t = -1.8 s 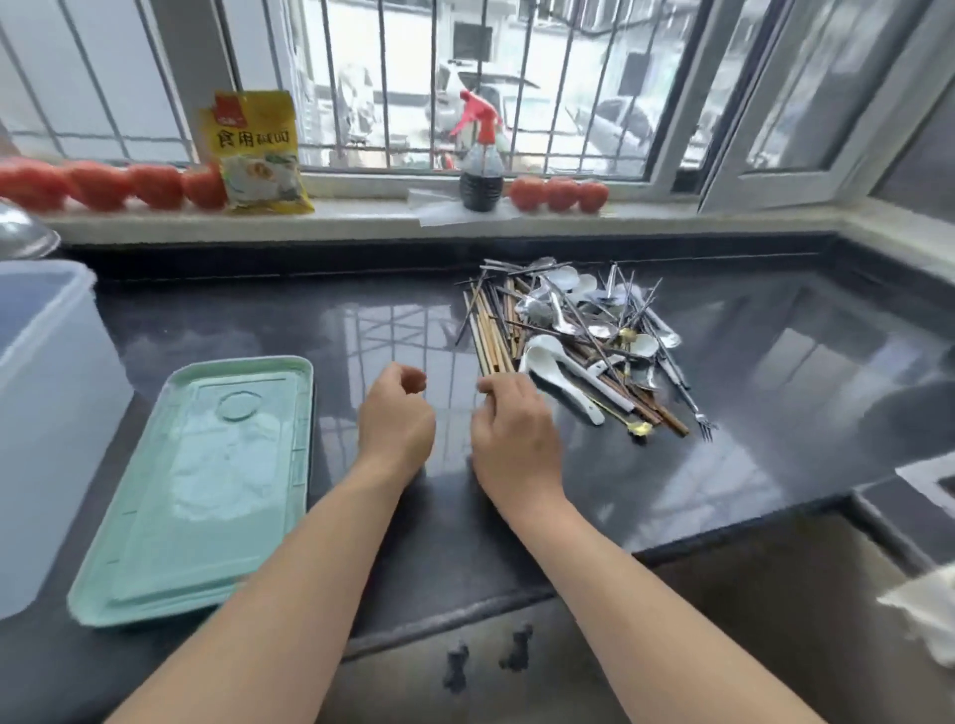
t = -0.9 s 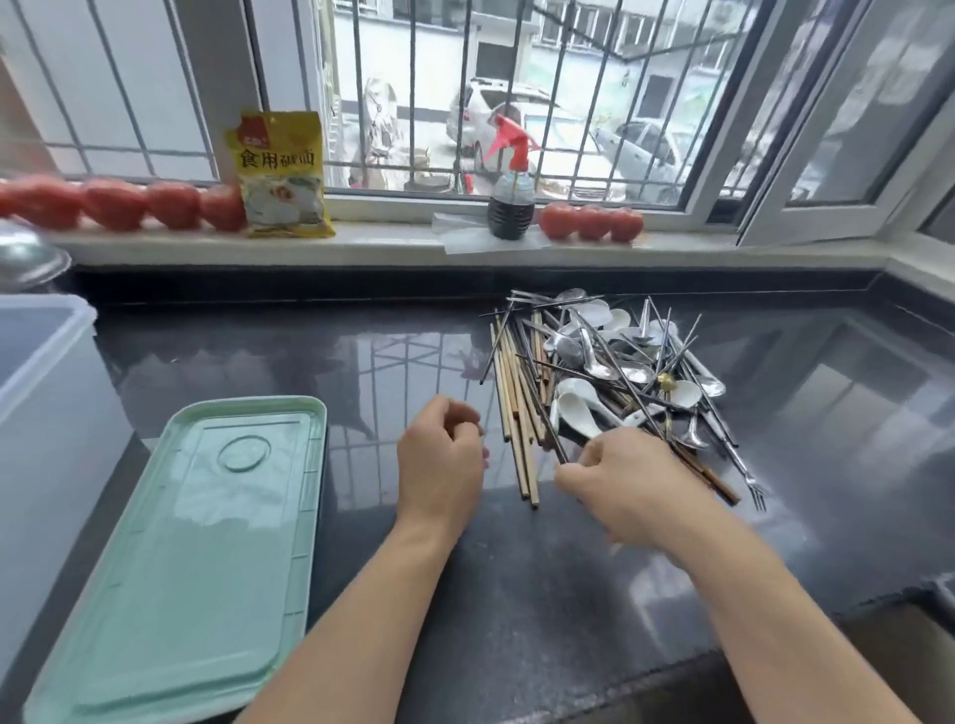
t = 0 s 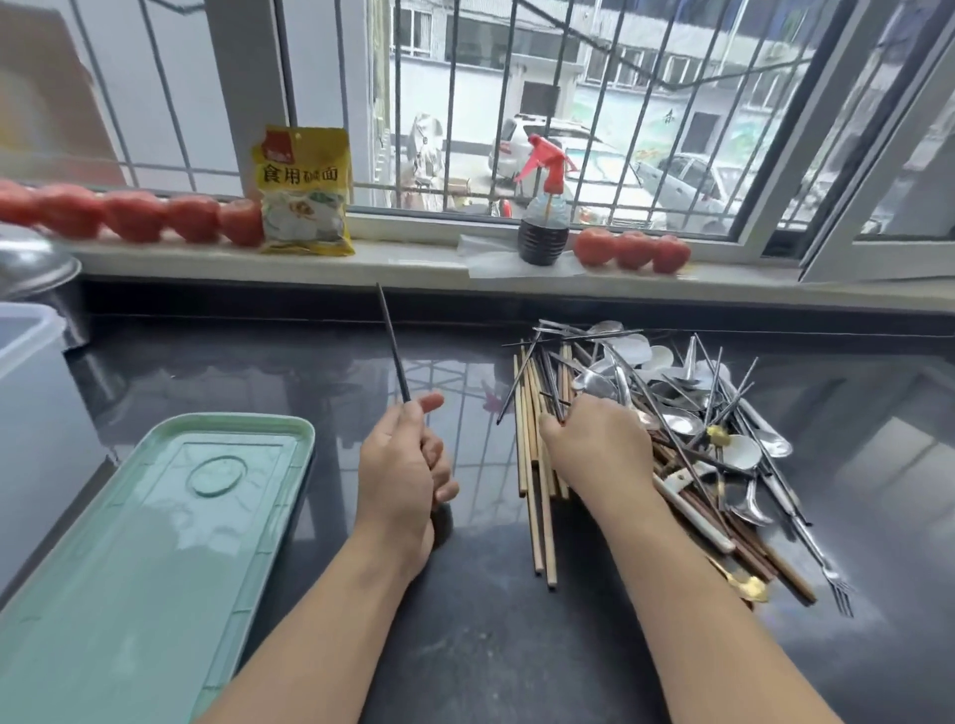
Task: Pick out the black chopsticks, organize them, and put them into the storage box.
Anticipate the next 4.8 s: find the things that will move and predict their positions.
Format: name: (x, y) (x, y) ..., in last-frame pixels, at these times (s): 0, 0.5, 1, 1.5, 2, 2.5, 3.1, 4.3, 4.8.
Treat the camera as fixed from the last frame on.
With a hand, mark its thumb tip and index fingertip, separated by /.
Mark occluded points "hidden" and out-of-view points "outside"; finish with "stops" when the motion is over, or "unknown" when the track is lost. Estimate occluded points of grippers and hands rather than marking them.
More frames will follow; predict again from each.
bundle of black chopsticks: (404, 391) (426, 360) (370, 362) (381, 376) (510, 441) (479, 384) (436, 395) (410, 399) (416, 404)
black chopstick: (552, 381) (616, 404) hidden hidden hidden hidden hidden hidden hidden
black chopstick: (518, 378) (518, 378) (519, 348) (542, 329) (538, 437) hidden hidden hidden hidden
left hand: (411, 405)/(440, 400) (437, 394)/(463, 380) (387, 397)/(408, 386) (396, 398)/(423, 394) (527, 456)/(562, 456) (474, 424)/(493, 424) (460, 421)/(477, 429) (427, 409)/(442, 399) (437, 410)/(460, 407)
right hand: (550, 406)/(573, 428) (744, 329)/(711, 342) (505, 390)/(502, 376) (541, 320)/(531, 327) (555, 331)/(541, 387) (707, 445)/(694, 443) (654, 435)/(662, 435) (533, 396)/(557, 390) (516, 394)/(520, 428)

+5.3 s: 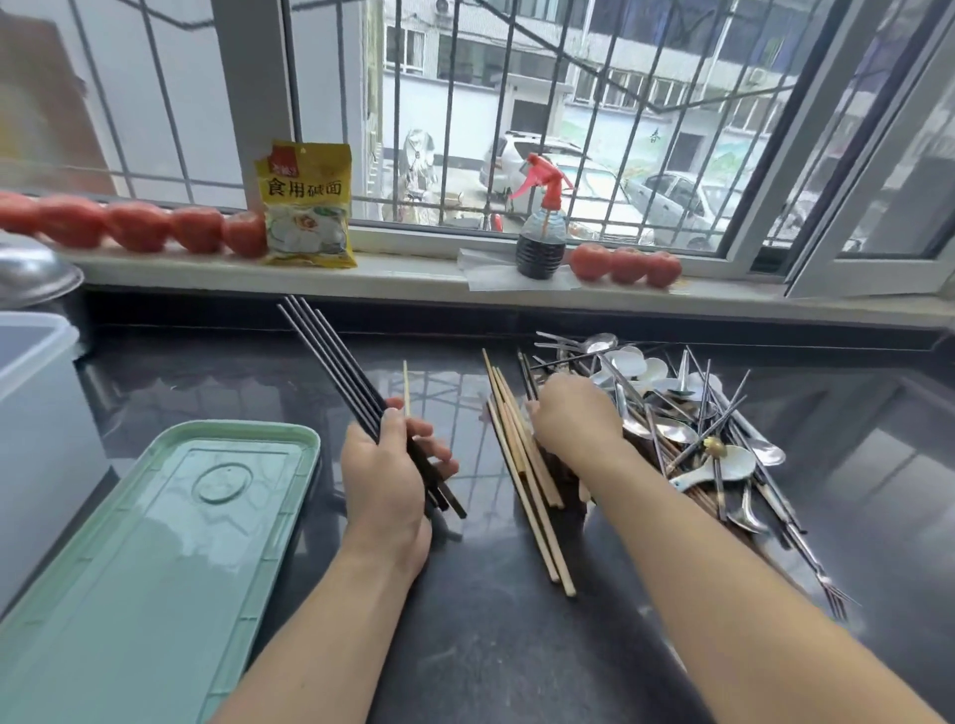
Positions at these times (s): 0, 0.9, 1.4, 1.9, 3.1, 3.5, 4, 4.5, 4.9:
bundle of black chopsticks: (373, 406) (415, 400) (450, 411) (431, 374) (485, 394) (546, 430) (472, 439) (475, 457) (467, 450)
left hand: (388, 410)/(401, 402) (432, 413)/(447, 404) (468, 417)/(489, 419) (478, 401)/(463, 430) (503, 436)/(525, 454) (575, 485)/(545, 529) (515, 449)/(516, 464) (510, 458)/(532, 456) (504, 446)/(525, 438)
right hand: (543, 402)/(550, 411) (545, 392)/(521, 381) (616, 342)/(594, 390) (531, 381)/(513, 374) (744, 339)/(709, 382) (612, 393)/(587, 420) (730, 481)/(727, 467) (619, 468)/(619, 447) (524, 521)/(502, 505)

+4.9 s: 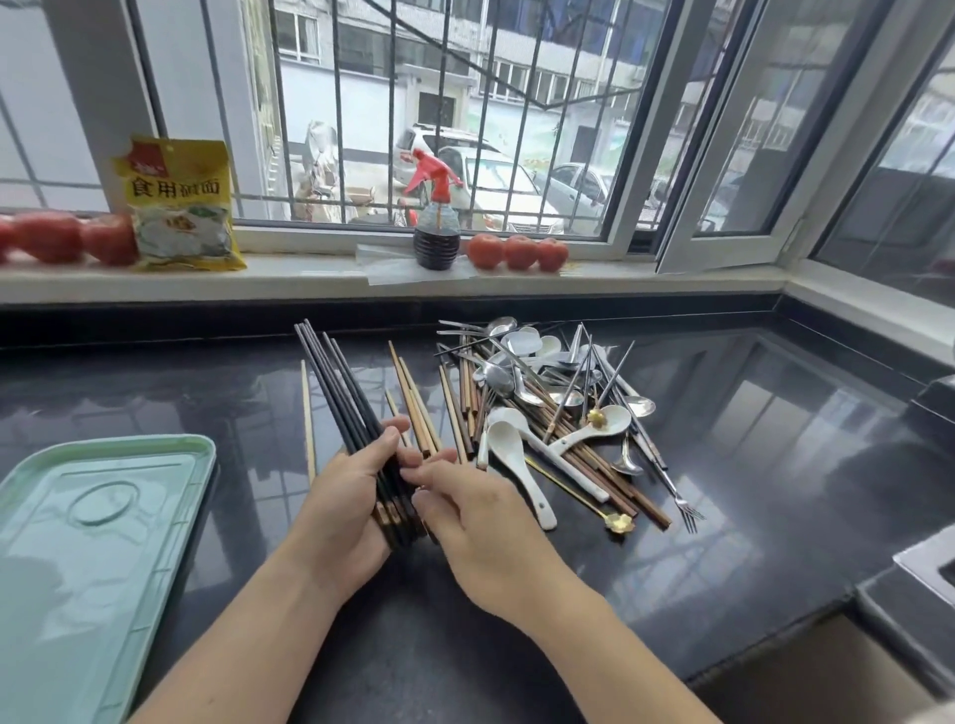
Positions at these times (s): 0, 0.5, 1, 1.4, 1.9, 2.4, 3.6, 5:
bundle of black chopsticks: (363, 433) (378, 426) (377, 439) (336, 365) (356, 382) (356, 418) (346, 415) (359, 425)
black chopstick: hidden (639, 426) (447, 402) hidden hidden hidden hidden hidden
white soup spoon: (592, 428) (592, 428) (592, 428) (592, 428) (592, 428) (592, 428) hidden (518, 453)
left hand: (397, 424)/(419, 416) (417, 429)/(418, 436) (413, 440)/(429, 425) (382, 402)/(388, 411) (389, 415)/(387, 447) (397, 420)/(423, 426) (384, 416)/(398, 424) (393, 420)/(399, 424)
right hand: (418, 489)/(399, 478) (663, 451)/(660, 475) (488, 478)/(482, 495) (496, 456)/(482, 463) (559, 403)/(565, 413) (417, 433)/(423, 456) (564, 356)/(561, 383) (543, 429)/(527, 441)

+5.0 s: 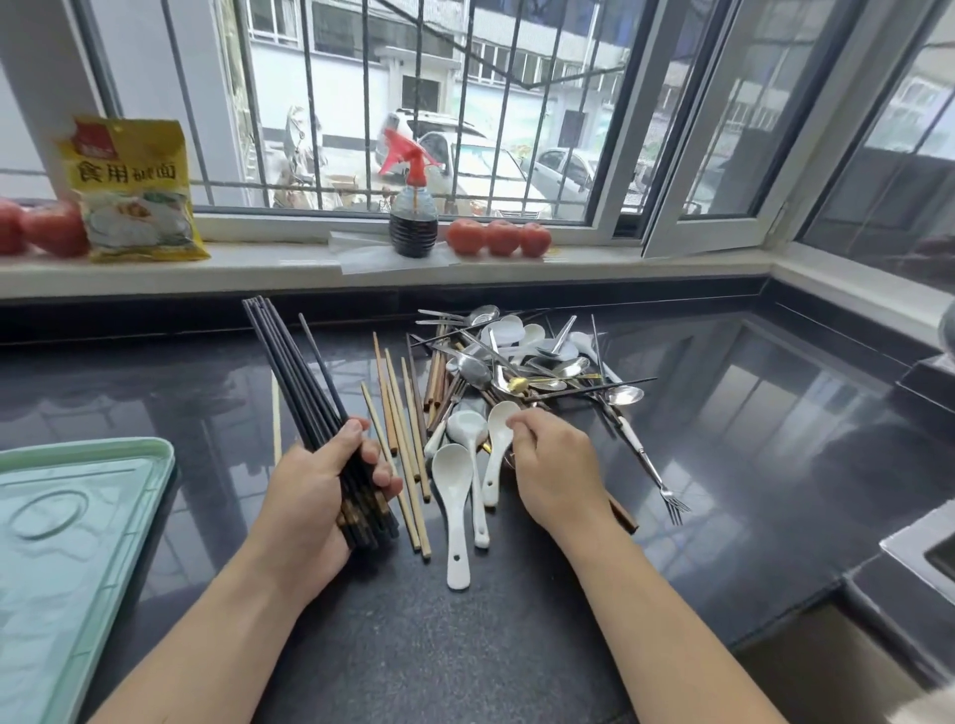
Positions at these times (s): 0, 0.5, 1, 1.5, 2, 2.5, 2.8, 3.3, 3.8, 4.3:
bundle of black chopsticks: (325, 424) (327, 420) (332, 419) (334, 420) (323, 410) (344, 377) (290, 360) (349, 354) (319, 334) (339, 333)
black chopstick: (589, 388) (550, 377) (604, 341) (608, 378) (413, 384) hidden hidden hidden hidden hidden
black chopstick: hidden hidden hidden hidden hidden hidden hidden hidden (526, 311) (547, 309)
left hand: (362, 418)/(369, 421) (365, 415)/(371, 418) (374, 418)/(374, 420) (373, 419)/(374, 420) (378, 412)/(379, 439) (394, 421)/(403, 387) (342, 404)/(344, 406) (373, 401)/(380, 403) (361, 381)/(365, 380) (369, 381)/(376, 382)
right hand: (524, 422)/(508, 434) (573, 396)/(568, 409) (620, 365)/(618, 365) (626, 405)/(624, 416) (423, 395)/(403, 423) (359, 387)/(334, 375) (452, 375)/(442, 355) (578, 333)/(565, 321) (552, 334)/(560, 337) (555, 319)/(559, 339)

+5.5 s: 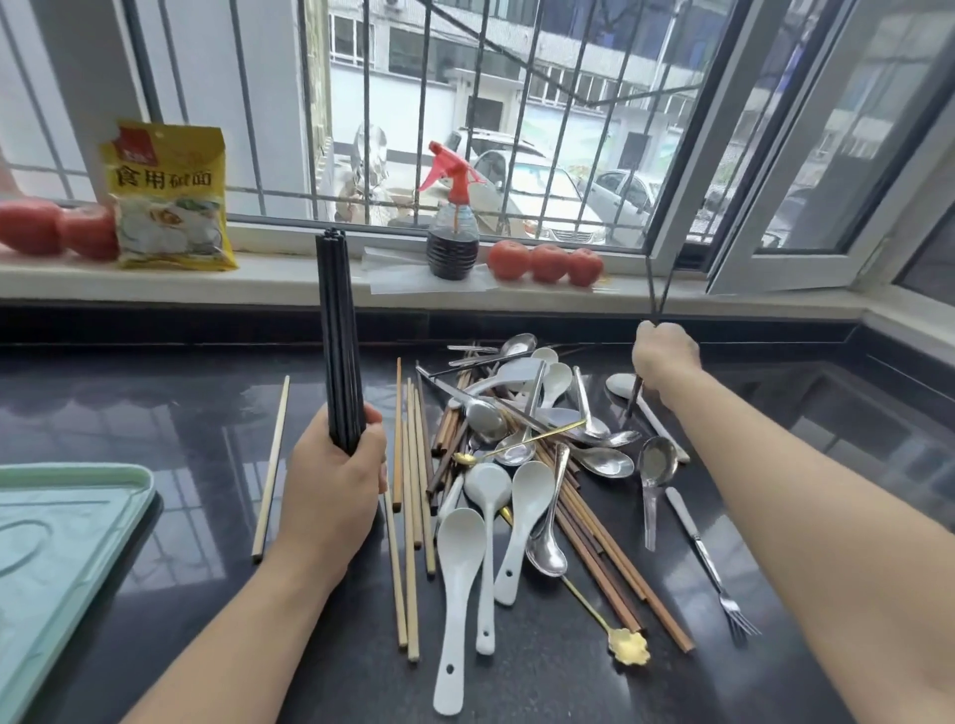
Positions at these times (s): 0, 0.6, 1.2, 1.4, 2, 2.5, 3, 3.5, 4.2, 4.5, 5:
bundle of black chopsticks: (343, 366) (315, 416) (279, 420) (272, 420) (216, 386) (326, 348) (335, 347) (340, 351) (323, 344) stops
black chopstick: (651, 336) (386, 392) hidden hidden hidden hidden hidden hidden hidden hidden hidden
black chopstick: hidden hidden hidden hidden hidden (506, 368) (506, 368) (508, 375) (495, 342) (475, 359) (503, 343)
steel ladle spoon: (551, 519) (551, 519) (551, 519) (551, 519) (554, 533) (557, 545) (581, 562) stops
left hand: (374, 424)/(380, 427) (357, 486)/(378, 479) (343, 505)/(353, 499) (341, 474)/(343, 488) (281, 410)/(274, 420) (351, 395)/(333, 412) (356, 393)/(343, 415) (356, 398)/(343, 424) (347, 393)/(337, 417) stops
right hand: (652, 329)/(649, 347) (364, 444)/(345, 448) (319, 465)/(272, 444) (323, 461)/(309, 420) (448, 424)/(444, 411) (485, 430)/(489, 392) (623, 420)/(579, 407) (570, 364)/(536, 359) (528, 358)/(517, 355) (501, 377)/(501, 378) (529, 375)/(527, 376)

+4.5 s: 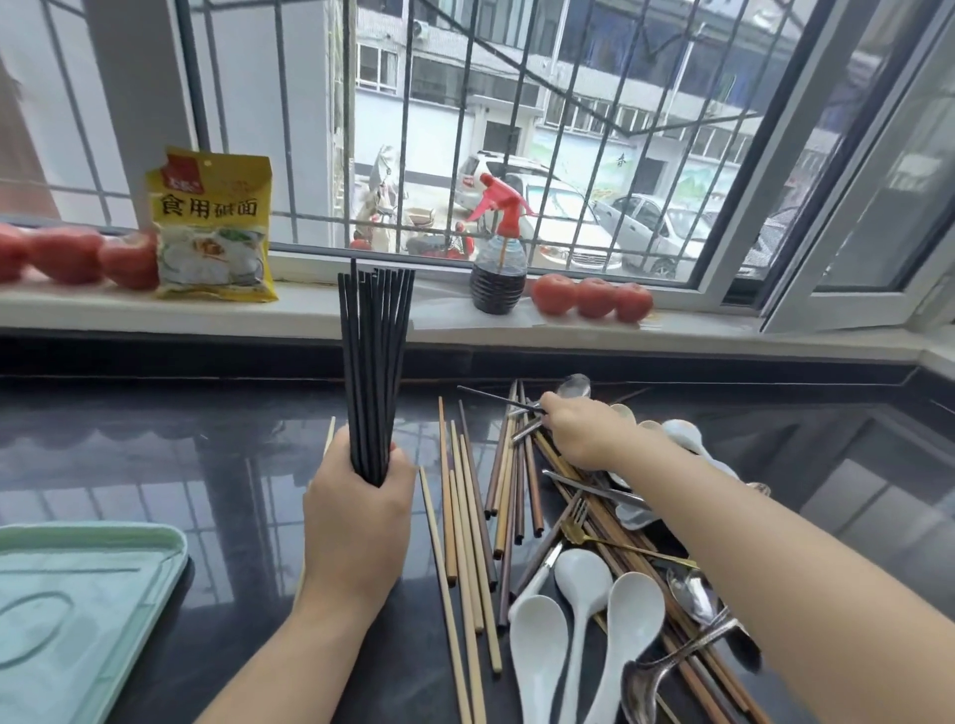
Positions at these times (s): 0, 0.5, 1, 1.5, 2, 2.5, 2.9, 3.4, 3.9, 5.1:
bundle of black chopsticks: (372, 396) (374, 396) (368, 394) (357, 397) (309, 414) (313, 419) (317, 407) (363, 401) (415, 404) (402, 399)
black chopstick: (530, 406) (574, 399) (591, 372) (395, 400) hidden hidden hidden hidden hidden hidden
left hand: (396, 447)/(385, 474) (400, 449)/(388, 474) (400, 444)/(390, 468) (411, 442)/(405, 436) (356, 427)/(349, 437) (358, 428)/(351, 435) (367, 429)/(358, 432) (406, 444)/(395, 442) (438, 461)/(426, 470) (429, 457)/(417, 465)
right hand: (551, 423)/(551, 424) (591, 427)/(590, 430) (578, 375)/(570, 388) (405, 419)/(376, 426) (510, 384)/(500, 379) (518, 387)/(488, 373) (557, 411)/(517, 398) (722, 542)/(698, 488) (667, 555)/(668, 500) (693, 499)/(668, 472)

